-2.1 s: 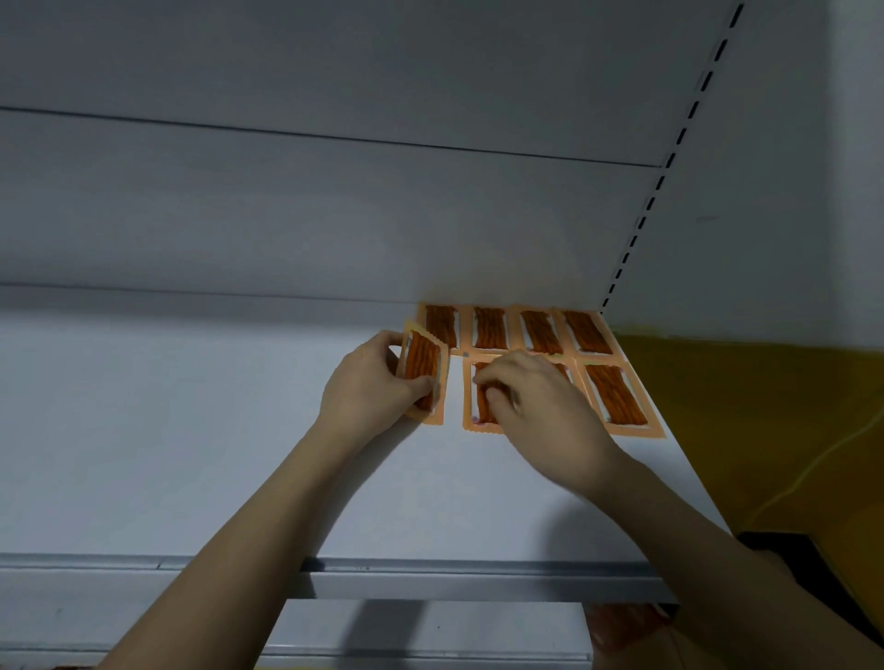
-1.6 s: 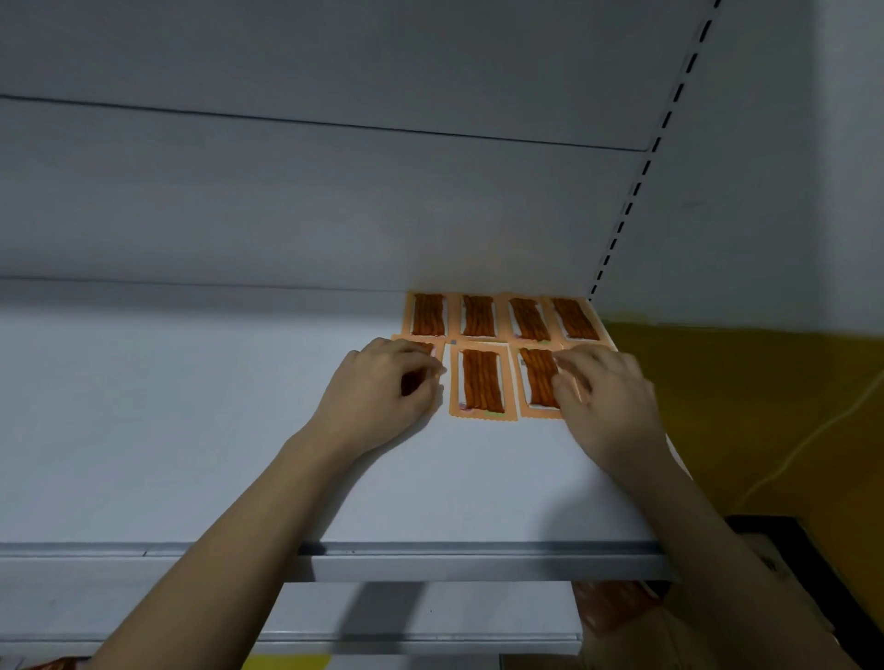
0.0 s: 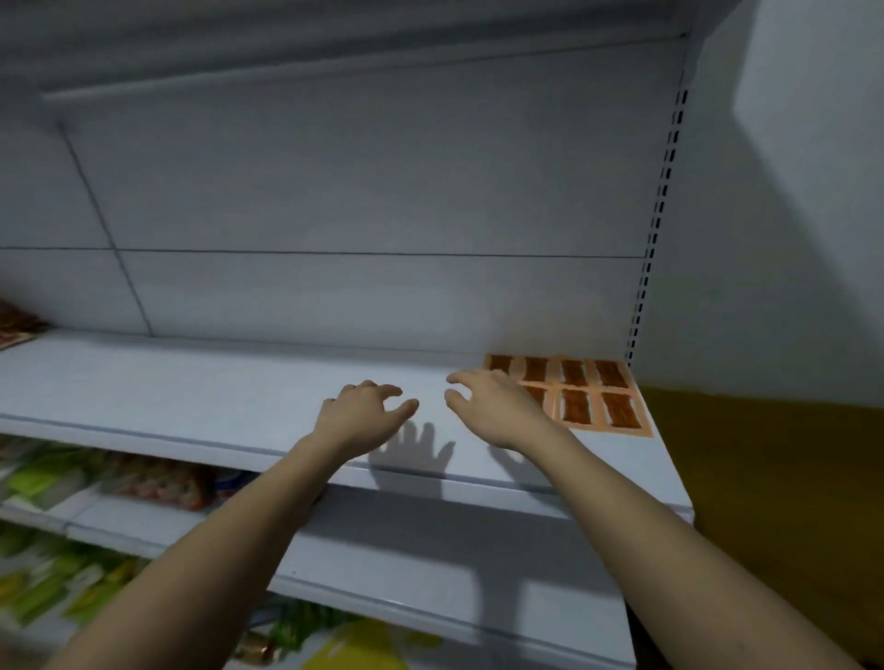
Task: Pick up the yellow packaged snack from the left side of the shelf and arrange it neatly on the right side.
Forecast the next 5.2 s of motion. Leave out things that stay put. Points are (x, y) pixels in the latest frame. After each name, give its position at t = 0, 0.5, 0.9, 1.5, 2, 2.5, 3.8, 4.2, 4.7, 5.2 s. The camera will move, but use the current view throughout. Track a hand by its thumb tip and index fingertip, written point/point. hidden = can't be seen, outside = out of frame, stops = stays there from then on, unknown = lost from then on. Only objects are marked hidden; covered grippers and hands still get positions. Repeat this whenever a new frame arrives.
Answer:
orange spicy strip packet: (464, 402) (414, 430) hidden hidden hidden hidden hidden hidden hidden hidden
left hand: (415, 397)/(401, 388) outside outside outside outside outside outside outside outside outside
right hand: (448, 387)/(447, 373) (17, 468)/(51, 446) outside outside outside outside outside outside outside outside

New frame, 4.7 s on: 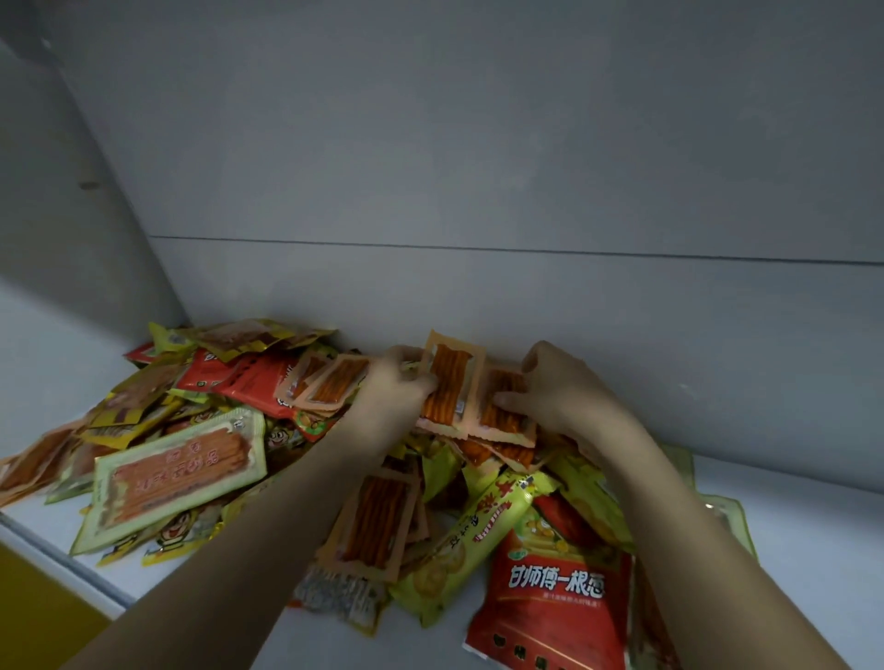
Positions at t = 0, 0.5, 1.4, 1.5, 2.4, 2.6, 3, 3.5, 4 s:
orange spicy strip packet: (447, 384) (431, 375) (389, 374) (386, 371) (361, 364) (362, 369) (369, 411) (312, 436) outside
orange spicy strip packet: (504, 402) (512, 350) (420, 377) (418, 374) (389, 368) (392, 373) (400, 415) (352, 434) outside
orange spicy strip packet: hidden (495, 398) (493, 398) (490, 396) (419, 376) (420, 382) (430, 424) (387, 445) outside
orange spicy strip packet: hidden hidden hidden hidden (501, 402) (504, 403) (502, 409) (486, 406) outside
left hand: (433, 372)/(432, 354) (420, 360)/(446, 354) (411, 380)/(408, 355) (404, 374)/(405, 354) (403, 378)/(354, 331) (404, 384)/(340, 335) (409, 431)/(392, 401) (370, 449)/(343, 420) outside
right hand: (495, 396)/(523, 374) (513, 345)/(518, 325) (503, 399)/(513, 374) (506, 396)/(511, 370) (526, 367)/(538, 378) (508, 383)/(540, 413) (490, 409)/(521, 410) (480, 417)/(505, 368) outside

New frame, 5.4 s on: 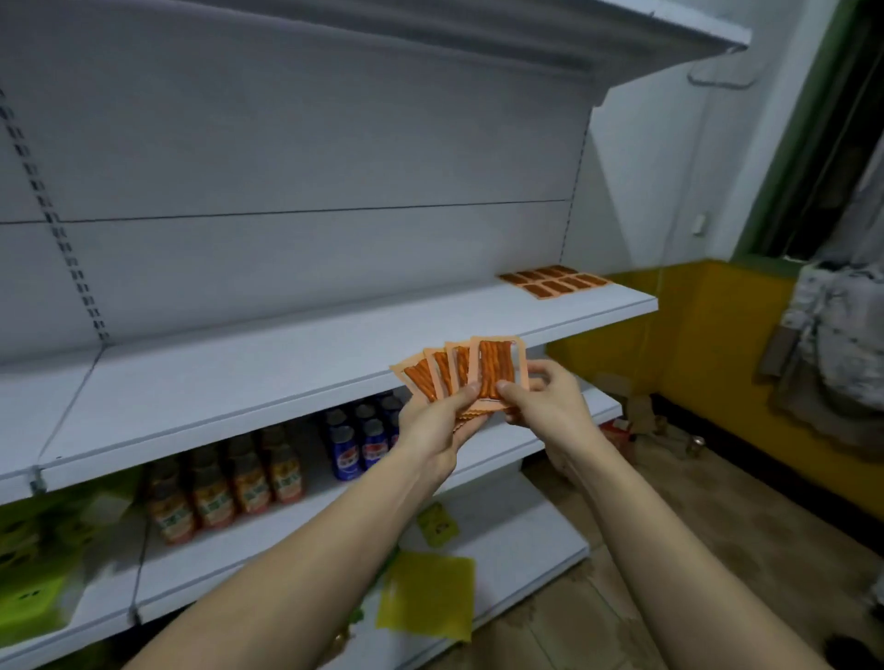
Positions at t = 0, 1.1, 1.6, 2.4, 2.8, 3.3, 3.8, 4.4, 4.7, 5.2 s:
orange spicy strip packet: (420, 378) (582, 282) (606, 264) (621, 271) (587, 273) (579, 273) (600, 273) (586, 275) (589, 277) (588, 282)
orange spicy strip packet: (443, 373) (580, 288) (588, 277) (602, 282) (573, 287) (572, 287) (596, 283) (592, 299) (584, 301) (583, 303)
orange spicy strip packet: (466, 369) (598, 289) (607, 277) (624, 278) (614, 294) stops
orange spicy strip packet: (496, 369) (626, 301) (615, 301) stops
left hand: (480, 392)/(468, 375) (601, 293)/(591, 288) (606, 282)/(596, 276) (623, 285)/(610, 282) (583, 287)/(578, 287) (580, 287)/(575, 286) (606, 284)/(598, 282) (568, 283)/(565, 284) (571, 283)/(565, 285) (568, 288)/(560, 290)
right hand: (500, 386)/(511, 373) (639, 292)/(642, 278) (632, 286)/(620, 284) (624, 272)/(623, 262) (612, 289)/(604, 280) (610, 295)/(600, 294) (608, 275)/(604, 264) (598, 289)/(590, 279) (590, 290)/(586, 288) (586, 299)/(577, 296)

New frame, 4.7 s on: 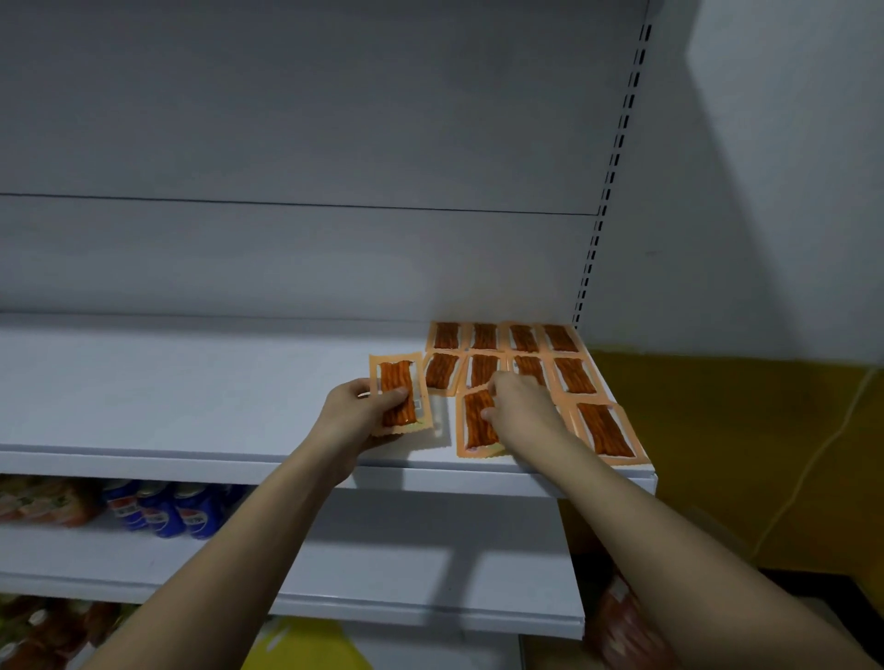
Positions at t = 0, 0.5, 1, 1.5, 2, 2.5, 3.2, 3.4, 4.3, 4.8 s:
orange spicy strip packet: (398, 394) (411, 399) (430, 413) (434, 420) (440, 421) (431, 427) hidden hidden hidden hidden
left hand: (404, 387)/(401, 387) (406, 394)/(404, 391) (424, 404)/(409, 377) (439, 404)/(440, 381) (426, 399)/(422, 386) (139, 469)/(135, 466) outside outside outside outside
right hand: (483, 406)/(487, 397) (464, 421)/(462, 406) (487, 388)/(483, 390) (563, 390)/(564, 378) (534, 382)/(532, 367) (177, 459)/(188, 427) outside outside outside outside

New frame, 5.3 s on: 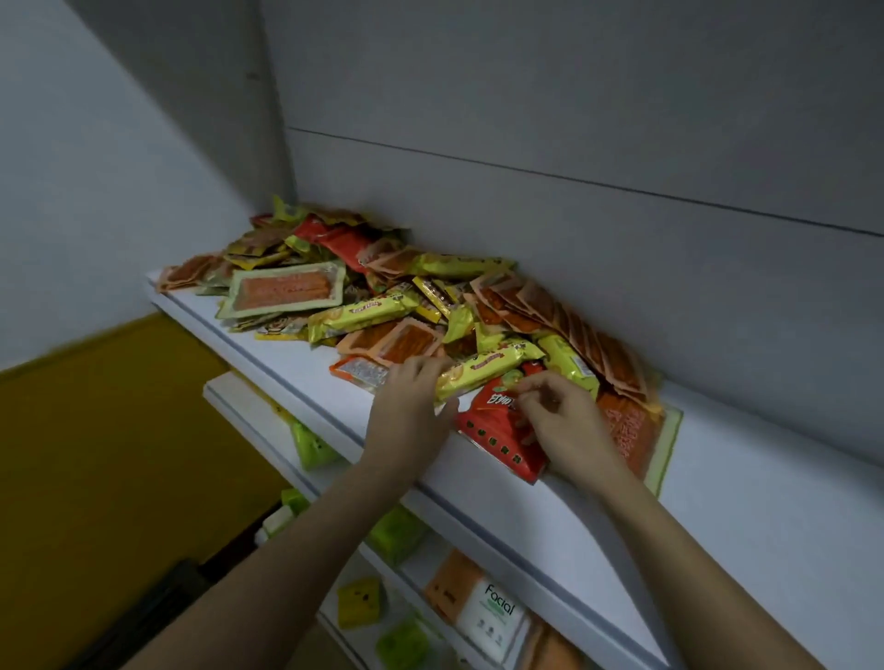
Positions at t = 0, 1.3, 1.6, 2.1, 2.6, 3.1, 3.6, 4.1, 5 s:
long yellow snack pack: (483, 367) (499, 376) (498, 378) (492, 371) (457, 368) (381, 325) (378, 300) (395, 281) (389, 276)
long yellow snack pack: (568, 363) (561, 368) (548, 379) (551, 410) (491, 367) (410, 327) (412, 301) (429, 283) (415, 278)
long yellow snack pack: hidden hidden hidden hidden hidden (440, 300) (461, 310) (454, 295) (424, 270)
left hand: (452, 401)/(449, 362) (503, 382)/(504, 376) (503, 382)/(503, 383) (494, 374)/(498, 367) (454, 377)/(456, 357) (401, 338)/(396, 314) (406, 301)/(405, 292) (423, 282)/(424, 271) (411, 279)/(409, 257)
right hand: (524, 391)/(510, 391) (566, 384)/(580, 382) (559, 362)/(570, 390) (559, 412)/(541, 400) (479, 396)/(473, 380) (402, 336)/(412, 354) (462, 288)/(493, 279) (446, 298)/(458, 282) (435, 269)/(435, 256)

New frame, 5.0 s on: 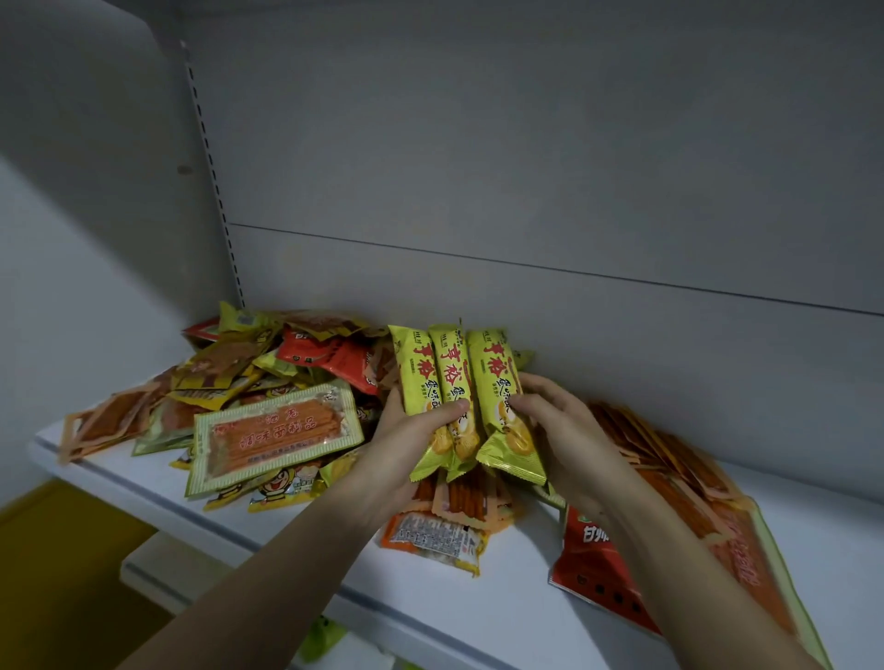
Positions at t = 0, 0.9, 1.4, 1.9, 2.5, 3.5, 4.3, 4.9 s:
long yellow snack pack: (421, 401) (430, 428) (420, 436) (494, 461) outside hidden hidden hidden
long yellow snack pack: (454, 398) (466, 387) (460, 403) (536, 422) hidden hidden hidden hidden
long yellow snack pack: (501, 403) (453, 412) (441, 423) (514, 436) outside hidden hidden hidden
long yellow snack pack: hidden hidden (545, 437) (586, 404) outside hidden hidden hidden
left hand: (470, 409)/(448, 377) (476, 413)/(456, 385) (456, 425)/(451, 398) (528, 448)/(535, 414) outside unknown
right hand: (505, 396)/(495, 378) (486, 402)/(473, 393) (554, 437)/(561, 429) (608, 474)/(603, 423) outside unknown

